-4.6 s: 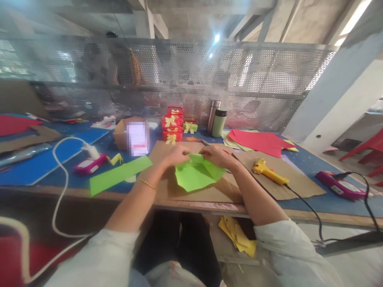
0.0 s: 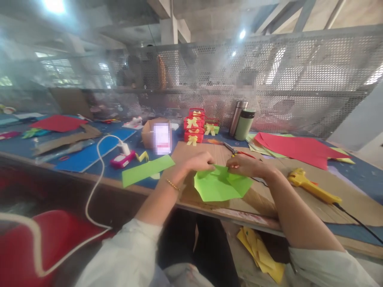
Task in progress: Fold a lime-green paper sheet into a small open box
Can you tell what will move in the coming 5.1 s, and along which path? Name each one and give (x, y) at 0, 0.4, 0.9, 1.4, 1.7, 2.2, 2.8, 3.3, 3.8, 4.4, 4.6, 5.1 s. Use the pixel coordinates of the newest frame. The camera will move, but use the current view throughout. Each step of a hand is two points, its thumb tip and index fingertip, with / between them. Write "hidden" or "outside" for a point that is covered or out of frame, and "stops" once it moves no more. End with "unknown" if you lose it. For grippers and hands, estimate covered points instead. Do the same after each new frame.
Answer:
lime-green folded paper box: (221, 183) (222, 189) (217, 188) (216, 188) (223, 182) (216, 175) (221, 177) (219, 177) (216, 167) (209, 170) (209, 171) (215, 175)
left hand: (213, 169)/(205, 167) (217, 171)/(209, 171) (216, 174)/(207, 169) (213, 173)/(206, 167) (216, 158)/(215, 157) (203, 164)/(206, 162) (206, 166)/(209, 164) (207, 164)/(205, 166) (208, 156)/(212, 145) (204, 156)/(205, 158) (202, 156)/(204, 159) (203, 159)/(208, 158)
right hand: (232, 171)/(232, 175) (219, 166)/(221, 168) (218, 173)/(226, 173) (217, 171)/(222, 175) (223, 166)/(227, 170) (226, 164)/(227, 169) (227, 167)/(230, 172) (229, 166)/(232, 171) (230, 156)/(231, 161) (224, 158)/(228, 164) (225, 158)/(228, 164) (228, 162)/(231, 167)

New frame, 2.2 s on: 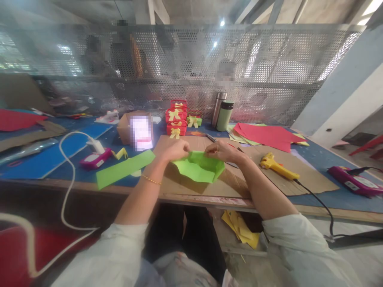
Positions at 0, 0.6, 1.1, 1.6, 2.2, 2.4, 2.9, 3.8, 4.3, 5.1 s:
lime-green folded paper box: (199, 167) (204, 169) (202, 169) (198, 160) (192, 163) (192, 164) (198, 167) (216, 160) (199, 177) (209, 179)
left hand: (186, 157)/(188, 156) (189, 159)/(192, 158) (190, 158)/(188, 159) (190, 149)/(194, 139) (186, 150)/(188, 152) (184, 150)/(187, 152) (186, 153)/(191, 151) (201, 160)/(202, 155) unknown
right hand: (207, 156)/(209, 161) (209, 159)/(212, 163) (210, 158)/(213, 162) (211, 148)/(213, 153) (205, 150)/(209, 156) (206, 150)/(210, 156) (210, 154)/(213, 158) (210, 151)/(212, 156) (206, 162)/(209, 166) (204, 167)/(206, 170)

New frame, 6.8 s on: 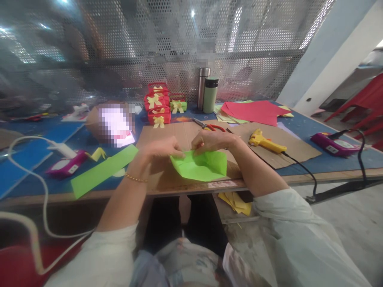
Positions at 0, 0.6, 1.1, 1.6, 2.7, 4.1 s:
lime-green folded paper box: (200, 166) (195, 171) (202, 168) (187, 175) (187, 163) (189, 164)
left hand: (185, 159)/(173, 159) (186, 162)/(171, 160) (183, 167)/(171, 159) (176, 163)/(179, 157) (181, 156)/(177, 156) (181, 151)/(177, 152)
right hand: (198, 155)/(201, 156) (197, 159)/(199, 159) (193, 162)/(197, 165) (193, 154)/(200, 156) (194, 147)/(203, 146) (192, 151)/(202, 149)

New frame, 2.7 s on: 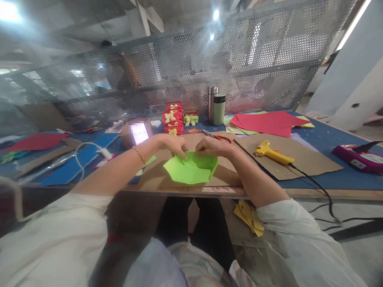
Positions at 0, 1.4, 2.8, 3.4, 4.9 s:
lime-green folded paper box: (191, 168) (194, 169) (195, 165) (194, 170) (197, 177)
left hand: (186, 161)/(183, 161) (187, 157)/(184, 158) (185, 153)/(177, 151) (185, 158)/(178, 158) (192, 164)/(183, 163)
right hand: (198, 155)/(206, 154) (196, 158)/(206, 156) (194, 146)/(208, 153) (201, 160)/(210, 157) (197, 165)/(207, 164)

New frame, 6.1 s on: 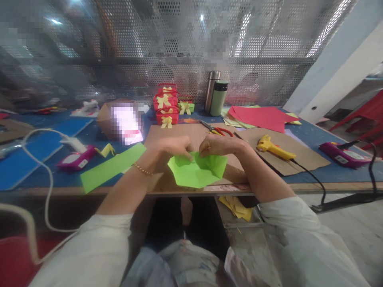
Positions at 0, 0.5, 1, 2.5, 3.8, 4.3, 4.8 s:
lime-green folded paper box: (197, 170) (196, 172) (197, 171) (201, 167) (192, 172) (207, 173) (204, 176)
left hand: (191, 162)/(186, 161) (199, 157)/(183, 156) (194, 158)/(180, 157) (187, 158)/(181, 156) (191, 163)/(181, 160) (193, 166)/(185, 163) (195, 166)/(187, 164)
right hand: (203, 156)/(211, 155) (204, 157)/(210, 157) (202, 157)/(208, 159) (202, 156)/(209, 157) (199, 160)/(207, 161) (198, 159)/(200, 164) (197, 162)/(206, 164)

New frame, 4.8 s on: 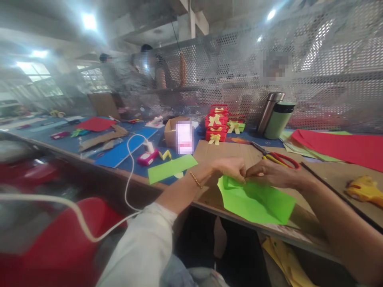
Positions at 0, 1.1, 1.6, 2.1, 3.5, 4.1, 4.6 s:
lime-green folded paper box: (256, 201) (256, 197) (244, 193) (242, 191) (241, 200) (240, 197) (237, 198)
left hand: (244, 186)/(236, 182) (245, 192)/(237, 188) (245, 186)/(236, 182) (244, 181)/(231, 178) (229, 185)/(222, 177) (233, 181)/(226, 174) (237, 182)/(235, 171)
right hand: (247, 183)/(258, 188) (244, 191)/(263, 188) (248, 187)/(256, 190) (250, 185)/(264, 187) (253, 184)/(258, 188) (252, 181)/(258, 186) (250, 180)/(257, 186)

